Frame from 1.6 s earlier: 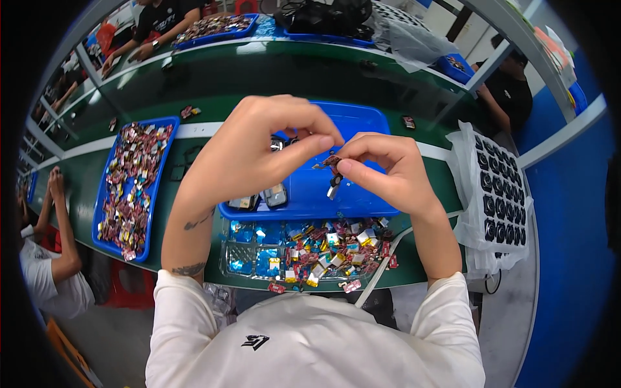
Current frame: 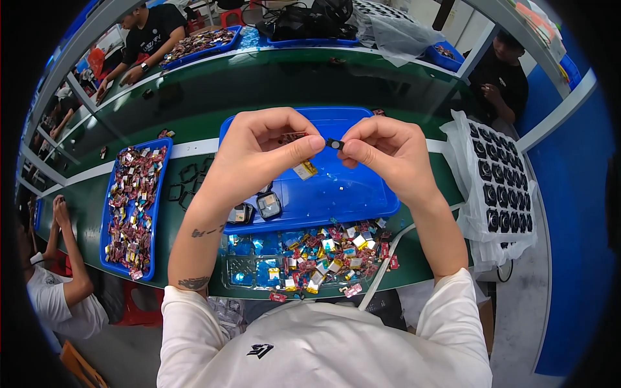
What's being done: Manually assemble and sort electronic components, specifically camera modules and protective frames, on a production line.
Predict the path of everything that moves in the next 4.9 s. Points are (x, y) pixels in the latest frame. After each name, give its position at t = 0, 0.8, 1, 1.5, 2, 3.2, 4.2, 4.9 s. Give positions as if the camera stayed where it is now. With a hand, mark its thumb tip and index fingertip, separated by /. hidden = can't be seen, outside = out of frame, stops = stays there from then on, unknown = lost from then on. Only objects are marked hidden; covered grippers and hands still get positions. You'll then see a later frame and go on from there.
red circuit board with battery: (303, 150) (294, 149) (291, 150) (287, 140) (296, 141) (327, 135) (404, 122) (394, 132)
black square module housing: (269, 205) (269, 205) (267, 207) (316, 136) (328, 133) (351, 131) (405, 122) (394, 132)
left hand: (321, 143)/(316, 143) (316, 146)/(310, 144) (313, 145)/(309, 145) (301, 132)/(301, 132) (303, 130)/(302, 131) (313, 135)/(311, 139) (216, 186)/(216, 191) (171, 199)/(165, 203)
right hand: (346, 149)/(342, 144) (295, 188)/(288, 174) (274, 208)/(265, 188) (309, 142)/(306, 123) (314, 138)/(311, 121) (335, 127)/(339, 119) (408, 112)/(410, 110) (425, 113)/(426, 114)

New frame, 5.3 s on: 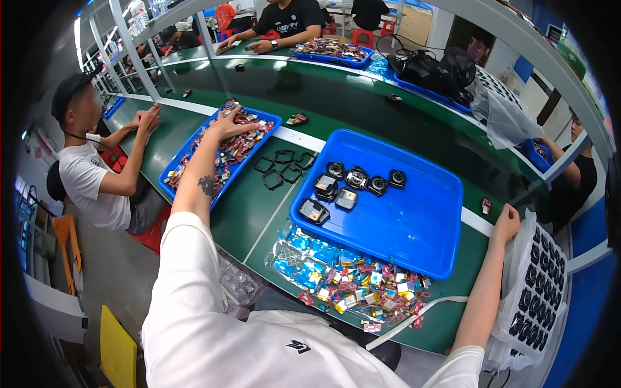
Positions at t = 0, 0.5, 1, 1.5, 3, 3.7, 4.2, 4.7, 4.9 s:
handful of red circuit boards: (243, 131) (241, 125) (239, 122) (229, 115) (329, 236) (307, 253) (321, 267) (326, 265) (328, 264)
left hand: (254, 129)/(237, 107) (247, 138)/(244, 115) (245, 134)/(241, 114) (230, 118)/(226, 105) (314, 265)/(339, 247) (298, 261)/(315, 228) (318, 305)/(334, 241) (323, 301)/(345, 251) (324, 301)/(350, 256)
right hand: (507, 203)/(507, 204) (509, 203)/(509, 205) (507, 200)/(507, 201) (469, 177)/(472, 172) (313, 288)/(313, 282) (322, 281)/(321, 242) (323, 290)/(339, 244) (447, 230)/(459, 211) (462, 239)/(464, 218)

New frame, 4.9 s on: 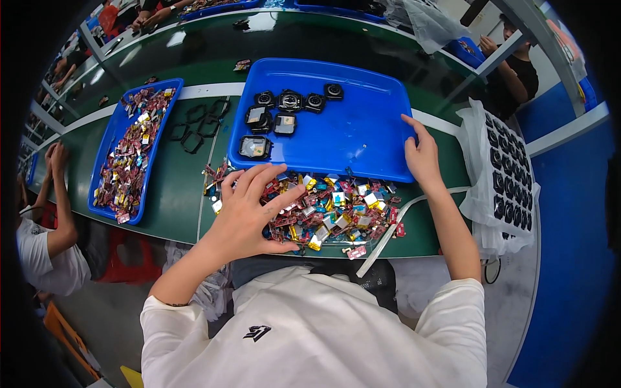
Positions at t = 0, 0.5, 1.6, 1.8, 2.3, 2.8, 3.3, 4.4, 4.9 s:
handful of red circuit boards: (281, 206) (286, 202) (291, 187) (303, 198) hidden hidden hidden hidden hidden
blue plastic tray of black housings: (322, 119) (354, 114) stops
clear compartment tray for housings: (506, 175) (506, 175) (506, 175) (506, 175) (509, 172) (511, 169) (476, 158) (379, 177) (373, 138)
white foam liner sheet: (500, 175) (500, 175) (500, 175) (500, 175) (503, 170) (506, 167) (470, 157) (380, 180) (371, 127)
left hand: (294, 247)/(301, 188) (299, 237)/(302, 180) (255, 197)/(253, 158) (278, 199)/(292, 167) (494, 160)/(482, 168) (496, 162)/(495, 154) (439, 157)/(448, 112) (299, 231)/(321, 198) (266, 134)/(259, 154)
right hand: (411, 138)/(407, 117) (387, 201)/(386, 184) (340, 225)/(341, 202) (482, 204)/(487, 200) (500, 226)/(499, 220) (529, 231)/(527, 215) (493, 202)/(515, 199) (468, 209)/(476, 186) (493, 172)/(494, 157)

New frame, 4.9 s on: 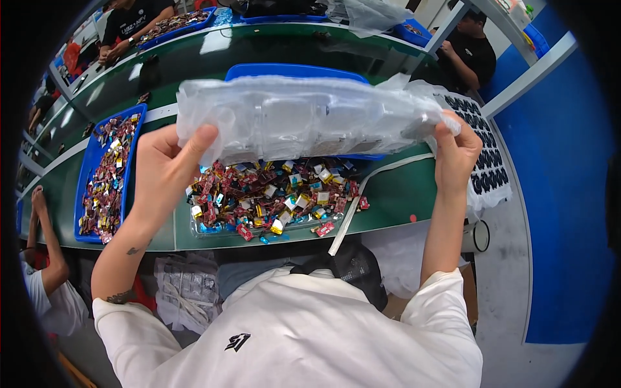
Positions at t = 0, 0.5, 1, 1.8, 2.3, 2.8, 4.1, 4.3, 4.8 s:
clear compartment tray for housings: (310, 118) (309, 70) (307, 60) (308, 66) (304, 72) (330, 71) (437, 303) (412, 337) (426, 313)
white foam liner sheet: (310, 112) (309, 71) (306, 62) (306, 76) (314, 87) (314, 77) (514, 247) (516, 294) (429, 241)
left hand: (212, 129)/(212, 150) (204, 15)/(184, 59) (223, 55)/(220, 46) (199, 74)/(230, 58) (249, 77)/(267, 65) (216, 18)/(242, 10) (502, 213)/(511, 203) (490, 273)/(499, 260) (413, 247)/(417, 229)
right hand: (436, 124)/(435, 111) (451, 50)/(447, 43) (429, 44)/(435, 27) (443, 56)/(426, 48) (446, 60)/(427, 49) (455, 50)/(444, 39) (490, 301)/(489, 293) (467, 343)/(465, 346) (417, 246)/(423, 241)

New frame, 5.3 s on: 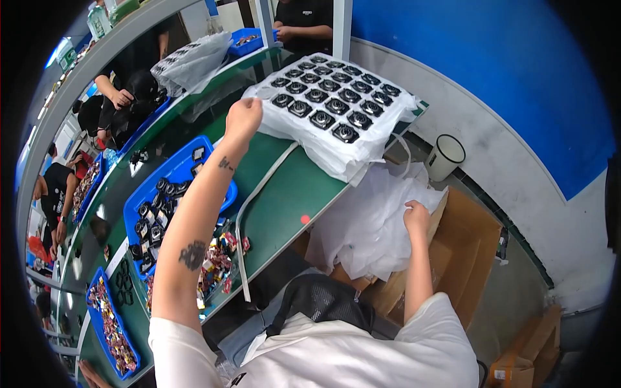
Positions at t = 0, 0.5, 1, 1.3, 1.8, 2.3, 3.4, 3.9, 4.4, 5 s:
white foam liner sheet: (376, 218) (396, 217) (396, 217) (396, 217) (396, 217) hidden hidden hidden hidden hidden
clear compartment tray for housings: (335, 99) (336, 95) (326, 101) (276, 141) (160, 257) (131, 276) (104, 242) (107, 179) (106, 180) (111, 186)
white foam liner sheet: (333, 104) (334, 98) (323, 104) (275, 142) (161, 259) (132, 279) (96, 246) (113, 196) (112, 197) (119, 203)
left hand: (259, 99)/(256, 103) (260, 80)/(253, 89) (256, 93)/(263, 95) (205, 149)/(212, 132) (138, 305)/(127, 284) (130, 332)/(120, 319) (66, 259)/(67, 263) (70, 213)/(82, 195) (67, 212)/(89, 199) (73, 218)/(91, 203)
right hand: (408, 209)/(406, 203) (368, 156)/(368, 143) (384, 165)/(341, 160) (365, 167)/(353, 153) (251, 219)/(248, 182) (260, 216)/(237, 198) (266, 122)/(241, 114) (221, 106)/(209, 105) (218, 109)/(205, 111) (221, 111)/(204, 127)

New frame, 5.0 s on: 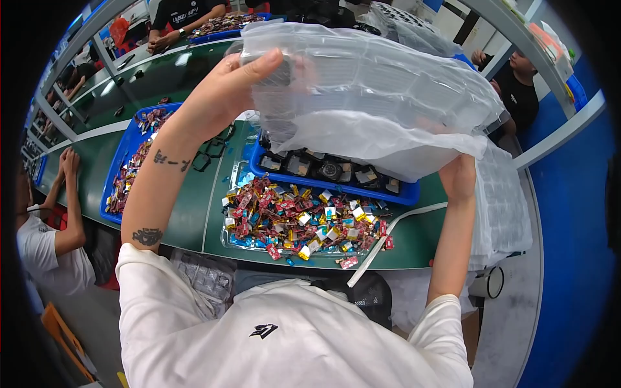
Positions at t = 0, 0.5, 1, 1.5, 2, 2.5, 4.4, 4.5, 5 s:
clear compartment tray for housings: (374, 92) (375, 89) (354, 115) (364, 80) (363, 83) (366, 88) hidden (466, 339) (466, 339)
white foam liner sheet: (374, 121) (376, 121) (366, 116) (385, 104) (376, 107) (385, 114) (497, 327) (464, 296) (446, 290)
left hand: (273, 51)/(297, 61) (274, 79)/(278, 48) (277, 122)/(276, 100) (275, 85)/(275, 80) (287, 102)/(279, 79) (284, 117)/(272, 95) (308, 252)/(314, 247) (306, 254)/(312, 247) (334, 268)/(338, 263)
right hand: (464, 141)/(436, 128) (470, 150)/(445, 130) (456, 160)/(445, 146) (461, 116)/(458, 106) (447, 111)/(439, 109) (449, 117)/(442, 113) (491, 334)/(492, 326) (439, 299)/(438, 297) (439, 291)/(445, 289)

